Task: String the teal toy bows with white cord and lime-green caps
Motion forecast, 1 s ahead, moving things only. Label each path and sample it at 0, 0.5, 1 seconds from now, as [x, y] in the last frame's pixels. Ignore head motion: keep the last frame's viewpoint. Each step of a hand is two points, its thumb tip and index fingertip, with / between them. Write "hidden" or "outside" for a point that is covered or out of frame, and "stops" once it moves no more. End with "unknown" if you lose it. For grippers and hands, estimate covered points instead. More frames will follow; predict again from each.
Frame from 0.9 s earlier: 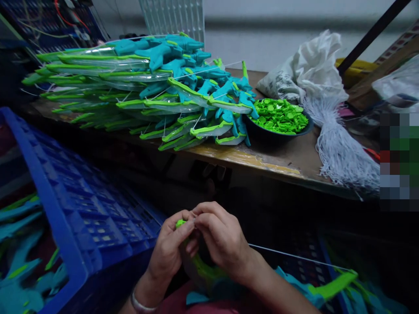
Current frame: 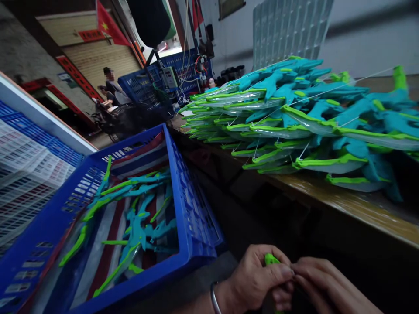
teal and green toy bow: [272, 261] outside outside
left hand: [293, 273]/[288, 270] [289, 266]/[283, 270] [291, 264]/[287, 272]

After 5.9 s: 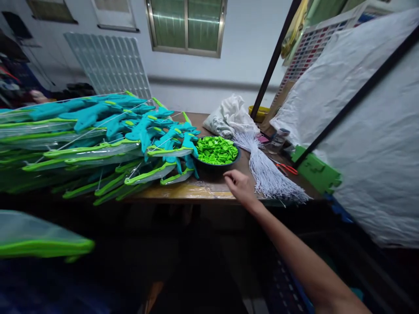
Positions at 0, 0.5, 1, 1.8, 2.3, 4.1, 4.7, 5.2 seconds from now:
teal and green toy bow: hidden [154, 246] [155, 264] [159, 275] [152, 282] [166, 280] [165, 292] [160, 298]
lime-green cap: hidden hidden hidden [158, 283] [152, 289] [160, 289] hidden hidden
right hand: [227, 177]/[222, 178] [219, 157]/[221, 155] [220, 152]/[218, 154] [161, 273]/[160, 278] [158, 277]/[154, 284] [224, 159]/[225, 159] [215, 163]/[212, 163] [166, 300]/[168, 304]

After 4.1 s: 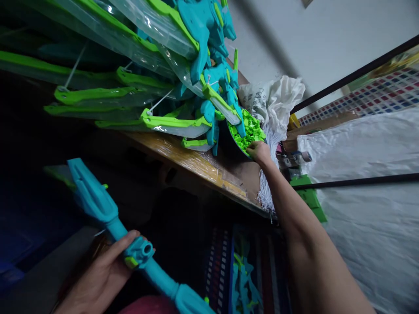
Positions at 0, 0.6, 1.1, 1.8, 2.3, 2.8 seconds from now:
teal and green toy bow: [139, 254] [144, 282] [135, 288] [138, 289] [142, 294] [143, 286]
left hand: [138, 233]/[135, 234] [146, 269]/[161, 242] [139, 281]/[152, 252] [145, 310]/[156, 249] outside [147, 306]/[138, 311]
right hand: [247, 148]/[247, 149] [255, 156]/[250, 152] [146, 298]/[145, 300] [146, 299]/[144, 300] outside/[147, 278] [138, 312]/[150, 277]

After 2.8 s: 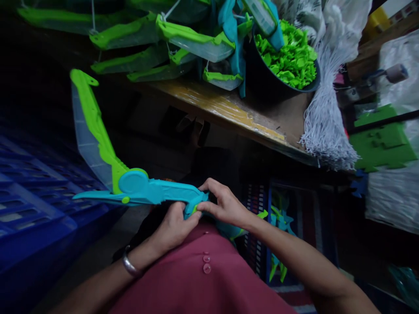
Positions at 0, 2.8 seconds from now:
teal and green toy bow: [194, 199] [206, 176]
lime-green cap: [196, 209] [204, 179]
left hand: [200, 211]/[194, 214] [222, 191]/[226, 186]
right hand: [194, 207]/[198, 195] [268, 194]/[253, 189]

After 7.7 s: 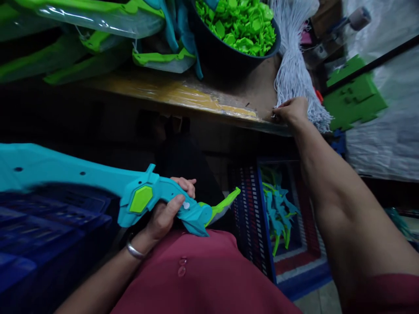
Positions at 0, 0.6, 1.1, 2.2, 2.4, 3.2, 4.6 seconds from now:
teal and green toy bow: [139, 192] [141, 205] [163, 199] [159, 218] [158, 231] [145, 211] [148, 194]
lime-green cap: [141, 199] [141, 211] [163, 206] [159, 229] [158, 243] [145, 220] [149, 205]
white cord: hidden hidden [283, 113] [214, 190] [225, 182] [247, 165] [250, 155]
left hand: [182, 194]/[187, 190] [183, 199]/[184, 191] [205, 187]/[200, 185] [211, 214]/[213, 215] [213, 222]/[215, 226] [192, 196]/[196, 195] [192, 180]/[196, 182]
right hand: [274, 109]/[280, 112] [285, 112]/[284, 112] [280, 128]/[273, 130] [220, 140]/[220, 136] [250, 110]/[253, 111] [367, 91]/[362, 89] [257, 157]/[253, 159]

